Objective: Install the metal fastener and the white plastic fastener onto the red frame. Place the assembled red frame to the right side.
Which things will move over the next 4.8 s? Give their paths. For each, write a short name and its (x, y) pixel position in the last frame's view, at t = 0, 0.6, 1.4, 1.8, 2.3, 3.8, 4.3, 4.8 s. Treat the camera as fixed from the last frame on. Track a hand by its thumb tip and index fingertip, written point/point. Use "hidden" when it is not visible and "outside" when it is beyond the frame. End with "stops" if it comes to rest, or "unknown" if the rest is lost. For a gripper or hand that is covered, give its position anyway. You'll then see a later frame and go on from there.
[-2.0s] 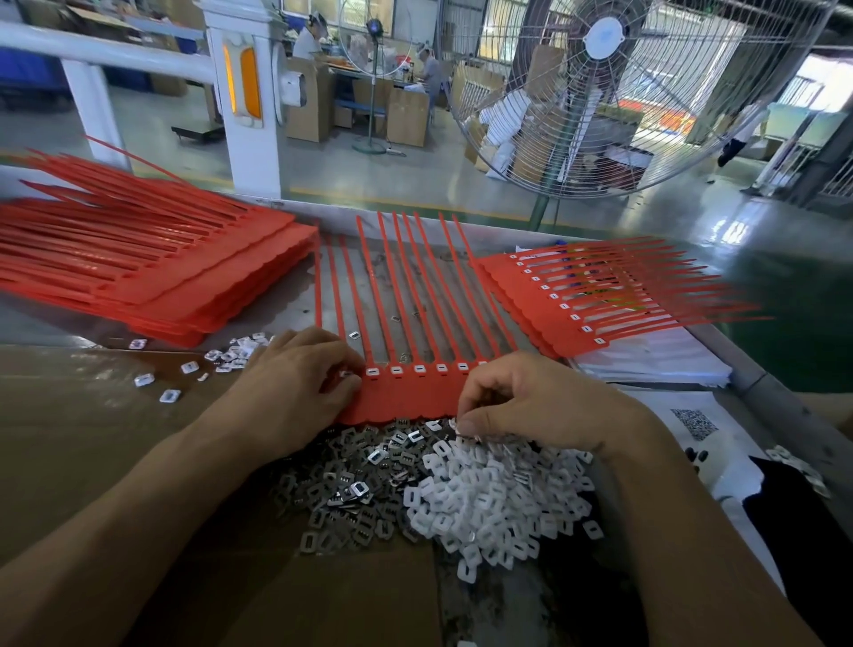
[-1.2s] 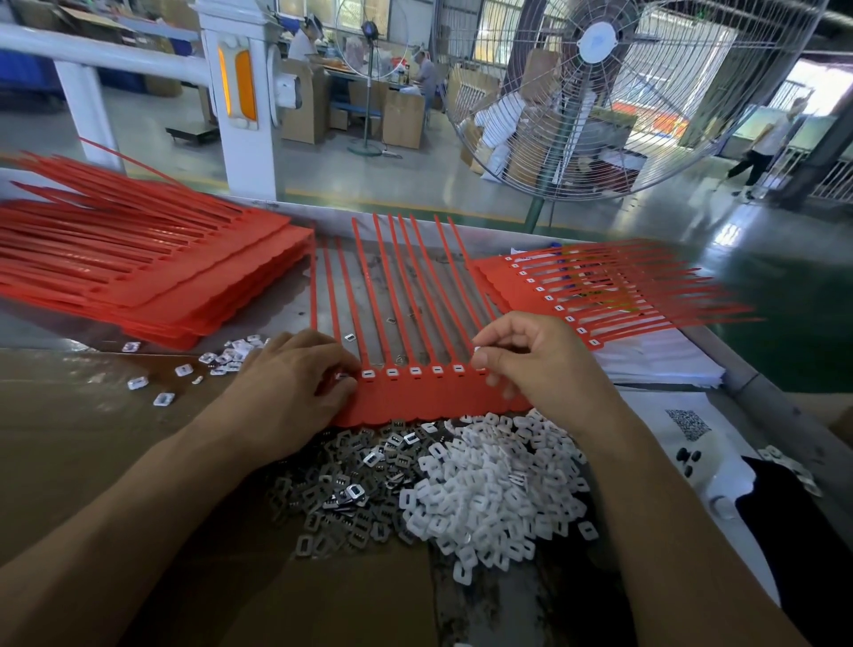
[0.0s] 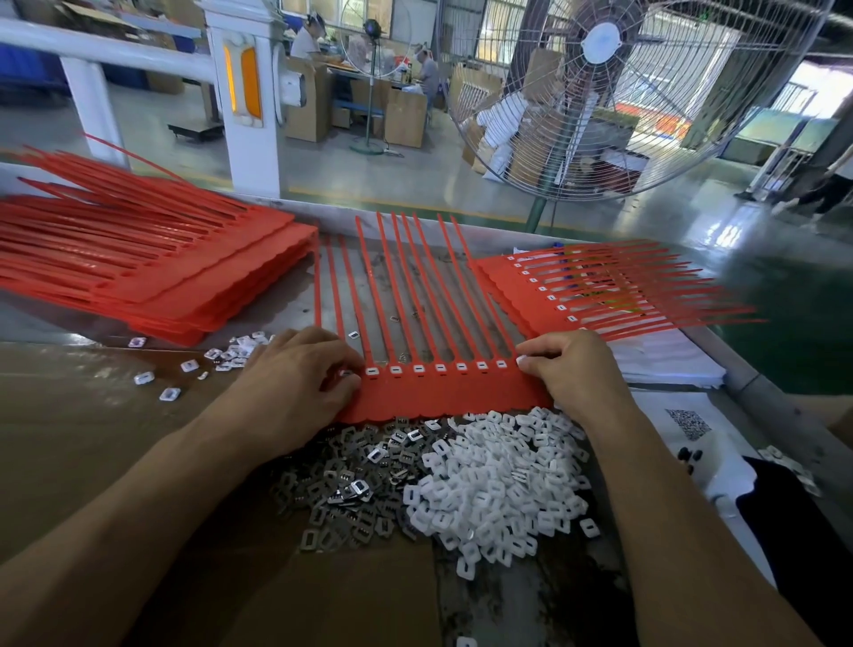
red plastic seal frame: (418, 379) (418, 380) (419, 378) (419, 380) (419, 380) (436, 350) (446, 325) (521, 294)
white plastic fastener: (521, 360) (521, 362) (520, 361) (519, 361) (519, 361) (548, 300) (561, 297) (599, 310)
left hand: (360, 374)/(368, 359) (360, 373)/(369, 357) (361, 373)/(370, 358) (360, 372)/(369, 358) (360, 372)/(369, 357) (372, 366)/(343, 314) (375, 362)/(355, 296) (365, 353)/(361, 314)
right hand: (521, 356)/(517, 344) (533, 355)/(522, 350) (536, 366)/(515, 360) (538, 366)/(525, 377) (540, 351)/(523, 353) (535, 299)/(523, 298) (546, 297)/(531, 305) (581, 309)/(570, 311)

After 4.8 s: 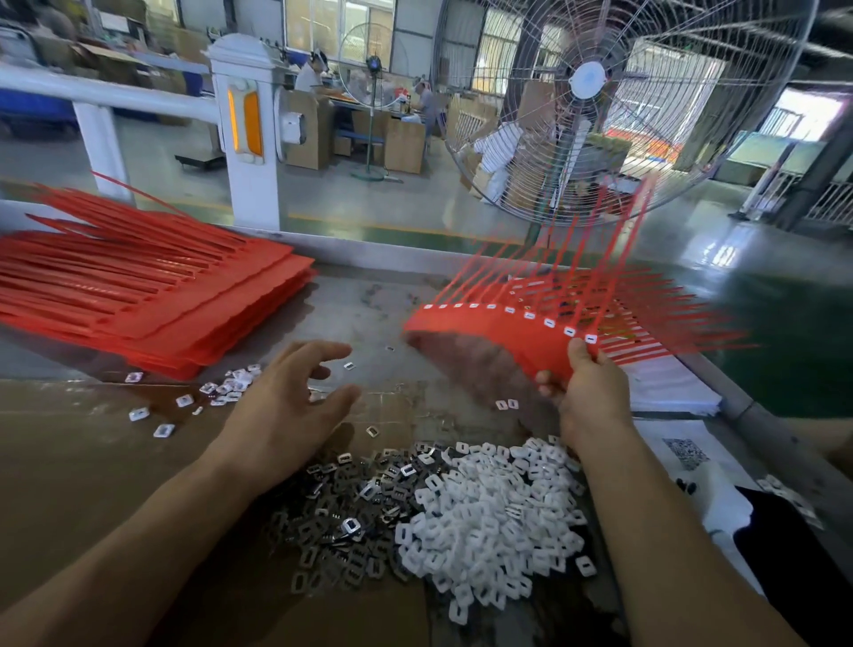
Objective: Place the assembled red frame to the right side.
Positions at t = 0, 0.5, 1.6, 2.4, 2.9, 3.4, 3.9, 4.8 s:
red plastic seal frame: (513, 324) (539, 306) stops
red plastic seal frame: (188, 285) (188, 285) (188, 285) (188, 285) (196, 278) (180, 205) (355, 197) (382, 297)
white plastic fastener: (590, 339) hidden (592, 358) stops
left hand: (358, 386)/(355, 347) (349, 380)/(352, 357) (360, 356)/(376, 360) (200, 296)/(185, 273) (211, 295)/(170, 291) (152, 218)/(146, 257) (368, 298)/(369, 292) (395, 401)/(387, 399)
right hand: (573, 338)/(562, 340) (559, 344)/(524, 364) (468, 361)/(456, 375) (454, 366)/(446, 388) (449, 368)/(444, 396) (446, 369)/(438, 391) (455, 354)/(443, 371) (417, 267)/(406, 265)

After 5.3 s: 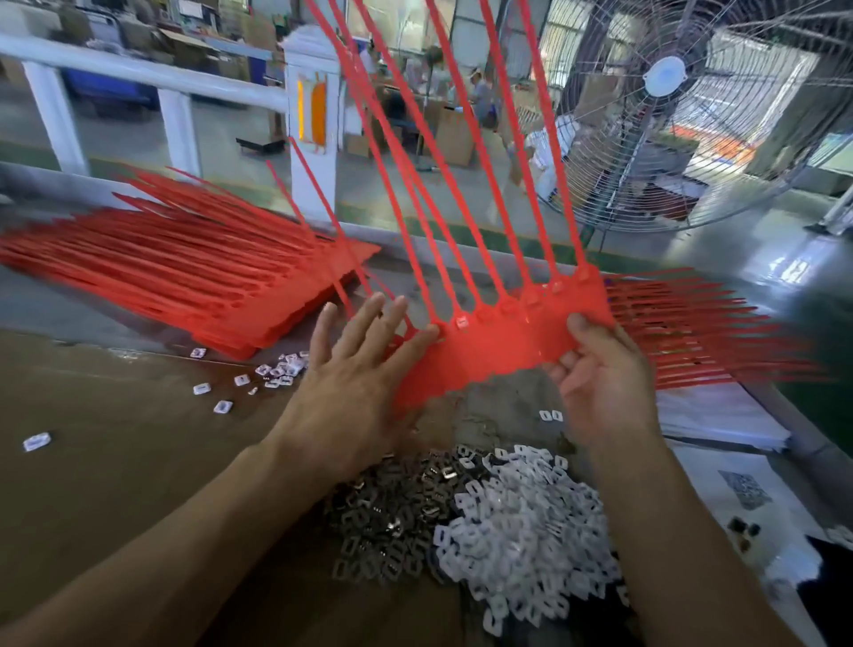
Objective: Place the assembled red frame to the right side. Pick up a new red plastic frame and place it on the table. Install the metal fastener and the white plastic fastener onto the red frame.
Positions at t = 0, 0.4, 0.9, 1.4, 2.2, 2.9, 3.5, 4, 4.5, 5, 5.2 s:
red plastic seal frame: (486, 327) (490, 334) (490, 331) (465, 363) (453, 395) (454, 402) (462, 396) (468, 400) (456, 392) (463, 397) (462, 386)
left hand: (429, 400)/(429, 324) (432, 406)/(395, 296) (384, 343)/(424, 286) (360, 360)/(385, 304) (350, 393)/(369, 357) (359, 401)/(377, 370) (367, 398)/(375, 377) (367, 398)/(374, 380) (371, 400)/(378, 379) (388, 409)/(396, 388) (391, 397)/(394, 381)
right hand: (561, 320)/(580, 316) (561, 335)/(571, 320) (570, 330)/(568, 332) (544, 361)/(543, 369) (523, 406)/(543, 411) (526, 418)/(548, 395) (378, 516)/(365, 440) (363, 481)/(349, 430) (399, 484)/(391, 447) (397, 459)/(394, 460) (404, 447)/(398, 450)

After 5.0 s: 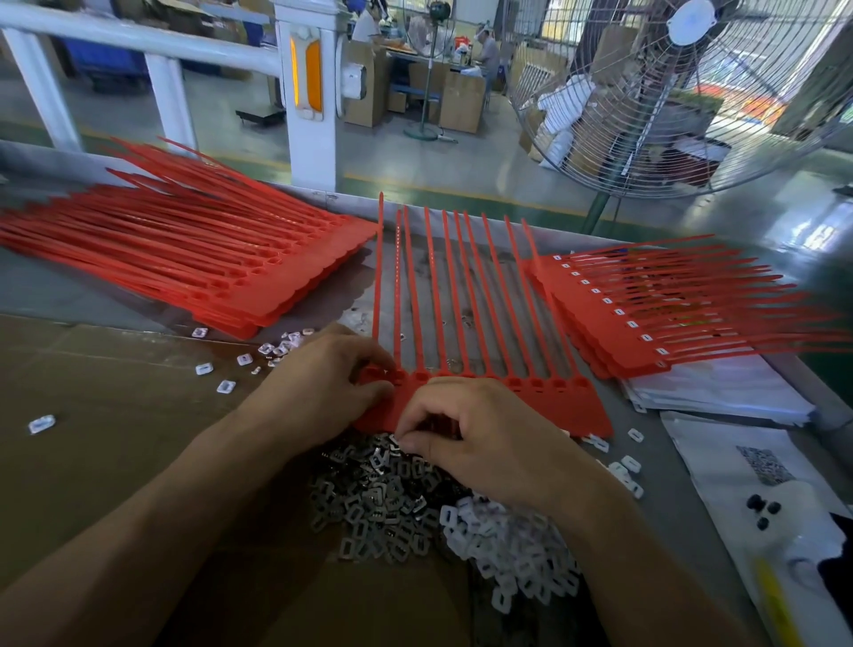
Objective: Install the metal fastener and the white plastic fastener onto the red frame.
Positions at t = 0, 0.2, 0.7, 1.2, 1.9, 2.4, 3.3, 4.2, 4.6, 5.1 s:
red plastic seal frame: (467, 376) (448, 416) stops
small metal fastener: (396, 439) (404, 434) (433, 388) (432, 369) (429, 362) (376, 374) (377, 375) (379, 371) (374, 376) hidden
small metal fastener: hidden hidden hidden hidden hidden hidden (408, 443) (425, 416) (420, 391) (440, 376)
left hand: (393, 387)/(400, 366) (395, 375)/(398, 359) (405, 369)/(412, 360) (423, 380)/(430, 369) (418, 367)/(420, 357) (373, 374)/(373, 370) (371, 375)/(377, 369) (369, 364)/(377, 363) (377, 351)/(380, 354) (435, 396)/(432, 372)
right hand: (401, 439)/(398, 439) (408, 427)/(402, 429) (433, 393)/(412, 370) (439, 365)/(434, 373) (443, 353)/(430, 368) (416, 411)/(413, 407) (409, 446)/(410, 444) (426, 418)/(404, 409) (424, 396)/(411, 386) (441, 370)/(439, 353)

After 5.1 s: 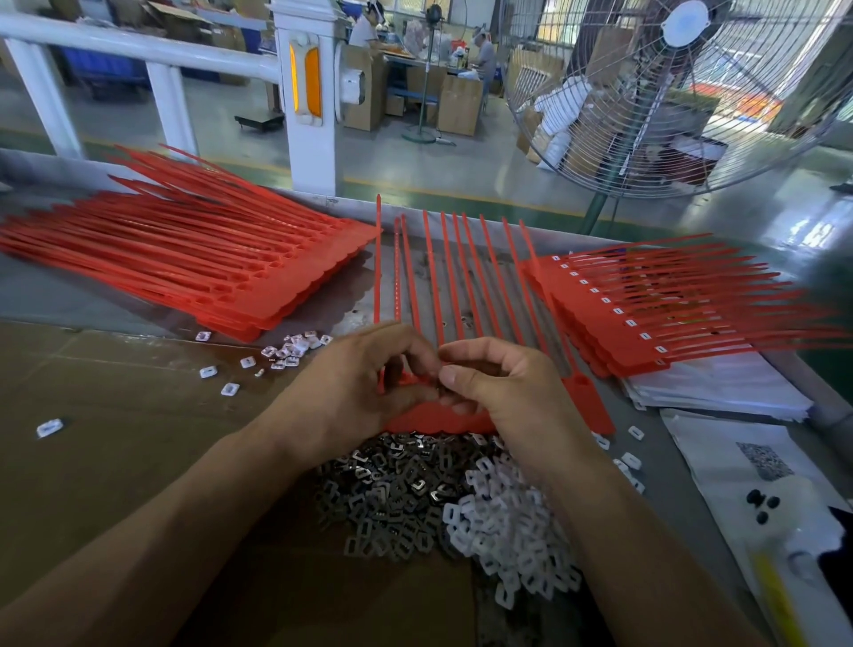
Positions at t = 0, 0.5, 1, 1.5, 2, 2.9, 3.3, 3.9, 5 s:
small metal fastener: (441, 376) (436, 364) (435, 372) (393, 362) (401, 377) (399, 377) hidden hidden (400, 379)
small metal fastener: hidden hidden hidden hidden hidden (454, 372) (445, 374) (438, 361) (404, 358)
left hand: (436, 396)/(433, 372) (430, 373)/(425, 373) (435, 379)/(440, 367) (393, 362)/(387, 359) (400, 371)/(402, 365) (395, 368)/(413, 370) (444, 389)/(446, 366) (430, 366)/(431, 370) (405, 363)/(403, 360)
right hand: (442, 370)/(440, 353) (443, 362)/(430, 359) (442, 370)/(436, 348) (461, 371)/(451, 343) (460, 372)/(449, 346) (464, 371)/(453, 348) (450, 370)/(445, 346) (443, 357)/(433, 360) (457, 350)/(445, 361)

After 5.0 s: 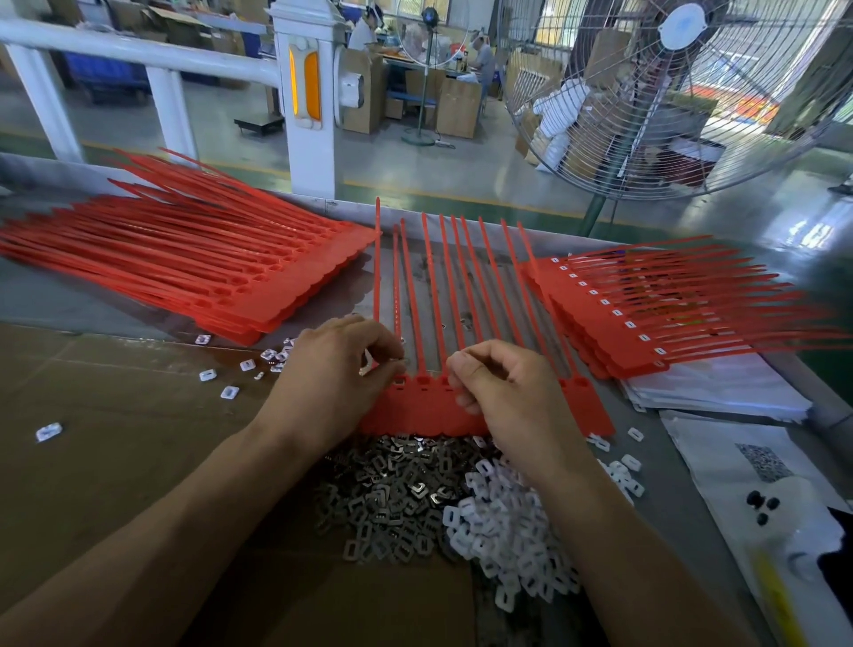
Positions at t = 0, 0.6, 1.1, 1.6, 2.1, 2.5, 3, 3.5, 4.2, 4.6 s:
red plastic seal frame: (449, 395) (449, 395) (449, 395) (449, 395) (426, 401) (426, 413) (429, 409) (432, 407) (435, 386) (435, 386)
small metal fastener: (404, 360) (419, 376) stops
left hand: (405, 366)/(402, 362) (423, 368)/(419, 362) (428, 369)/(426, 364) (391, 360)/(396, 351) (391, 361)/(389, 353) stops
right hand: (456, 352)/(444, 363) (455, 352)/(444, 368) (458, 358)/(450, 370) (452, 381)/(419, 367) (440, 384)/(411, 368) (438, 380)/(411, 374) (440, 377)/(422, 372) (438, 380)/(418, 370) (415, 461)/(416, 449) (421, 418)/(418, 418)

